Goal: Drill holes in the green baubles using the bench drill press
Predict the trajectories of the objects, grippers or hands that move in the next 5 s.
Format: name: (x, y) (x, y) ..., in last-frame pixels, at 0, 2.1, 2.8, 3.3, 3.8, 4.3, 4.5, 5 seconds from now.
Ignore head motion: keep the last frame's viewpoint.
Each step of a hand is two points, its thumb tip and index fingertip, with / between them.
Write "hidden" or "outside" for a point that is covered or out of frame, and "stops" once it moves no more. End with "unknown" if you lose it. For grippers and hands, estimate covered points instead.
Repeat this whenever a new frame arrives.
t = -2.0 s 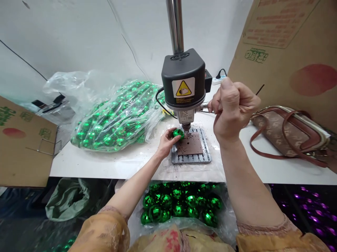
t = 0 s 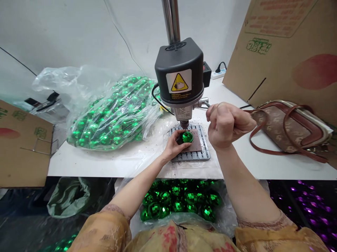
green faceted bauble: hidden (166, 121) (179, 135) (185, 136) (187, 138) stops
left hand: (193, 143)/(186, 132) (169, 111)/(169, 115) (181, 134)/(178, 129) (188, 139)/(184, 131) (192, 141)/(187, 132) stops
right hand: (219, 108)/(223, 128) (223, 72)/(223, 105) (226, 72)/(222, 105) (228, 72)/(223, 104) (226, 72)/(225, 105) (224, 95)/(225, 119) (221, 102)/(224, 124) (220, 111)/(223, 131)

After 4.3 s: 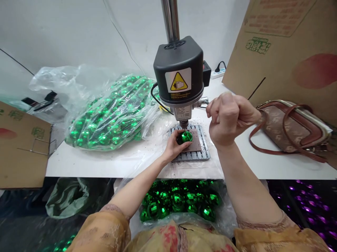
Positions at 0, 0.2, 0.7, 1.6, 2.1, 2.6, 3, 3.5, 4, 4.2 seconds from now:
green faceted bauble: hidden hidden hidden hidden hidden hidden (161, 128) (175, 135) (183, 135) (185, 136)
left hand: (192, 141)/(185, 131) (192, 141)/(185, 132) (192, 142)/(185, 131) (195, 190)/(201, 188) (156, 119)/(159, 115) (164, 120)/(162, 118) (168, 128)/(165, 124) (178, 137)/(174, 128) (186, 140)/(183, 128) (188, 142)/(184, 129)
right hand: (225, 94)/(226, 119) (222, 101)/(225, 124) (220, 110)/(223, 130) (223, 66)/(224, 98) (223, 68)/(221, 103) (225, 71)/(221, 105) (225, 70)/(221, 105) (226, 69)/(222, 107) (228, 72)/(225, 105) (229, 73)/(222, 105)

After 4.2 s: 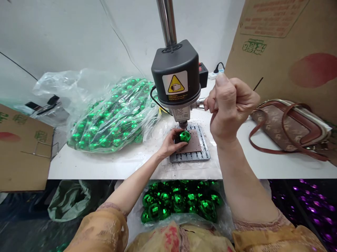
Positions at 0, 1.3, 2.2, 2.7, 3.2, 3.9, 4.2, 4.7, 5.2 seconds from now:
green faceted bauble: hidden hidden hidden hidden hidden (164, 129) (175, 133) (180, 133) (185, 137)
left hand: (188, 143)/(183, 130) (190, 143)/(185, 133) (187, 146)/(179, 138) (205, 231)/(215, 220) (159, 125)/(161, 122) (171, 133)/(166, 123) (175, 131)/(173, 127) (179, 132)/(176, 129) (189, 140)/(184, 132)
right hand: (222, 76)/(219, 106) (217, 107)/(221, 127) (217, 53)/(221, 93) (222, 63)/(222, 93) (216, 61)/(216, 97) (219, 61)/(218, 97) (222, 61)/(218, 97) (225, 63)/(216, 97) (222, 62)/(219, 98)

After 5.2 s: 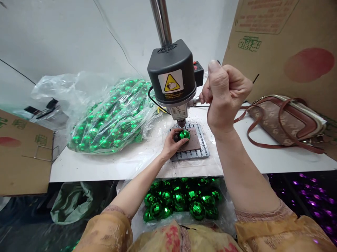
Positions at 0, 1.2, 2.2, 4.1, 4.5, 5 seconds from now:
green faceted bauble: hidden hidden hidden hidden (158, 118) (167, 128)
left hand: (188, 138)/(183, 131) (190, 139)/(183, 131) (217, 219)/(217, 199) (158, 116)/(160, 110) (161, 122)/(161, 115) (165, 127)/(165, 122)
right hand: (214, 60)/(214, 96) (212, 103)/(219, 124) (211, 63)/(217, 93) (208, 72)/(209, 101) (209, 72)/(210, 102) (212, 71)/(210, 102)

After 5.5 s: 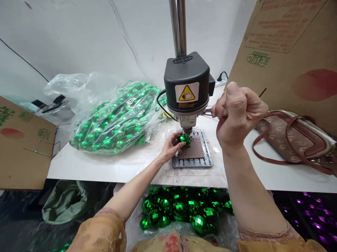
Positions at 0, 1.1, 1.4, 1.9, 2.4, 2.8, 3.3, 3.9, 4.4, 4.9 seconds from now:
drill press feed lever with red knob: (212, 111) (212, 113) (211, 114) (211, 112) (214, 117) (213, 115) (211, 111) stops
green faceted bauble: hidden hidden hidden hidden hidden hidden hidden (167, 124) (173, 140) (183, 138)
left hand: (185, 142)/(183, 133) (194, 150)/(188, 138) (194, 150)/(188, 138) (194, 149)/(187, 138) (213, 219)/(216, 197) (203, 204)/(213, 202) (162, 129)/(167, 122) (168, 119)/(168, 119) (173, 134)/(171, 132) (184, 137)/(176, 133)
right hand: (231, 85)/(227, 114) (230, 105)/(230, 128) (226, 114)/(230, 135) (226, 97)/(227, 124) (234, 78)/(230, 107) (234, 84)/(230, 109) (228, 81)/(223, 112) (228, 80)/(225, 113) (230, 80)/(227, 113) (231, 80)/(227, 112)

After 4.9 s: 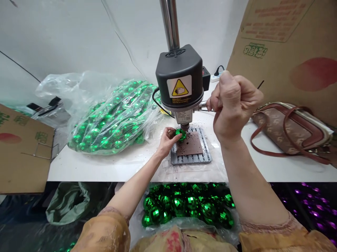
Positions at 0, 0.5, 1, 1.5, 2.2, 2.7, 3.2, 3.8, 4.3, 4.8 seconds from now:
drill press feed lever with red knob: (206, 106) (207, 106) (207, 107) (205, 107) (206, 108) (207, 111) (208, 111) (213, 99) (211, 97) (215, 105)
green faceted bauble: (181, 134) (185, 137) (187, 140) (188, 140) (188, 140) (188, 141) (187, 160) hidden hidden hidden
left hand: (181, 134)/(174, 130) (188, 138)/(181, 131) (190, 145)/(185, 135) (191, 145)/(186, 135) (191, 145)/(186, 135) (192, 146)/(186, 135) (194, 168)/(186, 156) (201, 209)/(205, 193) (190, 240)/(189, 237) outside
right hand: (224, 71)/(222, 106) (226, 71)/(223, 106) (227, 74)/(224, 108) (224, 88)/(226, 117) (219, 110)/(226, 131) (217, 120)/(225, 136) (219, 66)/(225, 96) (216, 45)/(220, 67) (214, 39)/(214, 58) (218, 190)/(215, 189)

